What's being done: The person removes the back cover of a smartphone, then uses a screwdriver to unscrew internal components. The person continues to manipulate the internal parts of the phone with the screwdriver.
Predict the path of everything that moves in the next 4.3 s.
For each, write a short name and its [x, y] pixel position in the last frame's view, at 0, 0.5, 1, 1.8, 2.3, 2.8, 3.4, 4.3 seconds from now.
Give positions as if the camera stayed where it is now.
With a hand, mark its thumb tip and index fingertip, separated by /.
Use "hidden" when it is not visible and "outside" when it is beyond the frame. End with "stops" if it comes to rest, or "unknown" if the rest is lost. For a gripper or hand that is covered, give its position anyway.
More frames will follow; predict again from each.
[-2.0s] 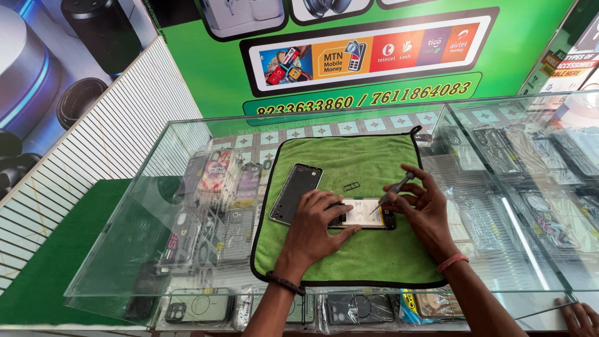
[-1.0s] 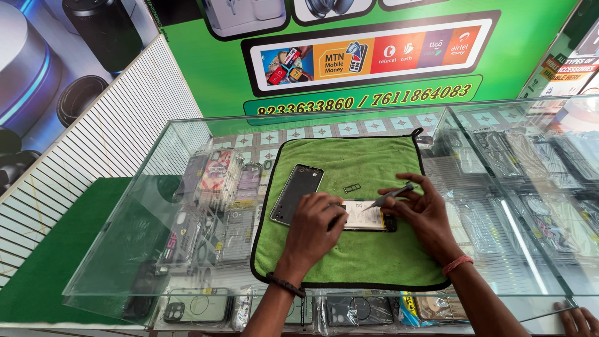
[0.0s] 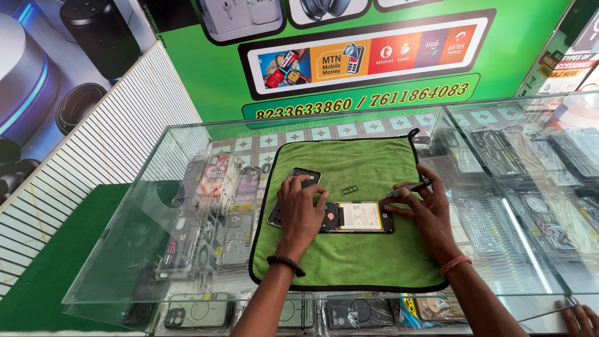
dark precision screwdriver: [404, 190] [410, 189] [412, 188] [407, 191] [423, 185] [422, 187] [414, 188] [374, 194]
left hand: [325, 197]/[321, 193] [344, 222]/[335, 202] [352, 233]/[348, 215] [352, 233]/[348, 215] [353, 234]/[349, 216] [354, 236]/[338, 194] [338, 240]/[332, 195] [338, 237]/[334, 193]
right hand: [404, 191]/[418, 167] [409, 189]/[432, 163] [399, 193]/[415, 168] [391, 202]/[404, 175] [414, 187]/[436, 167] [415, 188]/[437, 165] [405, 191]/[424, 166] [364, 202]/[378, 170]

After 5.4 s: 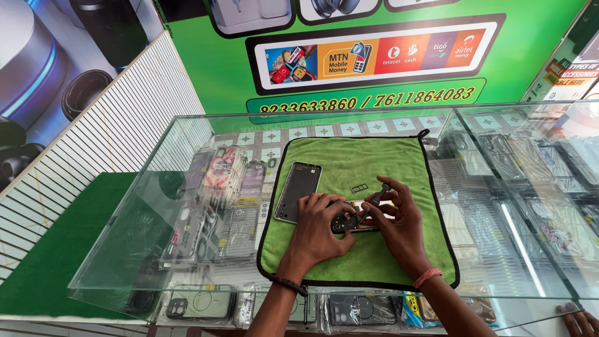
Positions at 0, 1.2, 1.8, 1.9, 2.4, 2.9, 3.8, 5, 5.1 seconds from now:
dark precision screwdriver: [374, 199] [364, 202] stops
left hand: [347, 234]/[349, 215] [350, 234]/[342, 186] [350, 236]/[344, 191] [350, 235]/[344, 191] [351, 235]/[344, 194] stops
right hand: [367, 207]/[379, 177] [354, 211]/[359, 182] [353, 214]/[353, 186] [354, 213]/[355, 186] [361, 215]/[358, 189] [355, 212]/[355, 185] stops

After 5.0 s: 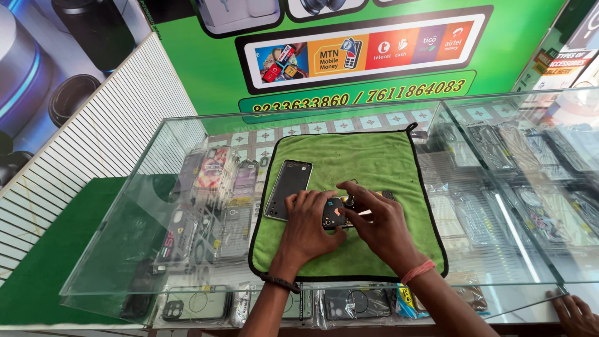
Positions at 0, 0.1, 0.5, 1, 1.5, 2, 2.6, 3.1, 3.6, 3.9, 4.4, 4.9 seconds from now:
dark precision screwdriver: [349, 201] [350, 202] [351, 202] [336, 208] [345, 199] [354, 201] [356, 200] [357, 203] [357, 202] [358, 205] [356, 206] [353, 207]
right hand: [343, 213]/[341, 184] [343, 212]/[342, 183] [348, 216]/[341, 183] [328, 215]/[320, 188] [341, 211]/[336, 181] [350, 212]/[346, 177] [348, 217]/[355, 175] [353, 217]/[358, 176] [349, 219]/[356, 176] [349, 217]/[356, 176] [347, 217]/[354, 179] [344, 222]/[353, 180]

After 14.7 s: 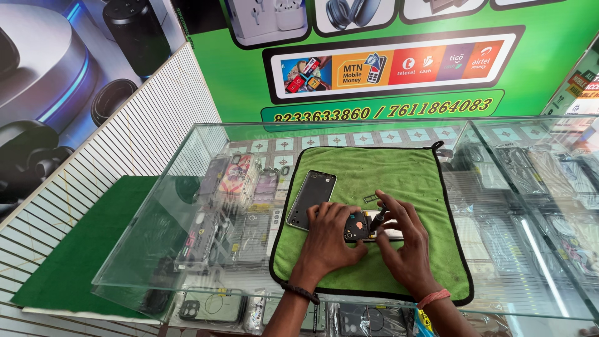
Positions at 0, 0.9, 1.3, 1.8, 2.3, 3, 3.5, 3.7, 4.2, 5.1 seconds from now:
right hand: [380, 229]/[379, 190] [370, 226]/[381, 191] [371, 228]/[382, 191] [378, 230]/[382, 190] [374, 230]/[382, 191] [384, 228]/[391, 187] [373, 228]/[390, 188] [383, 230]/[390, 188] [374, 228]/[389, 188] [373, 227]/[394, 189]

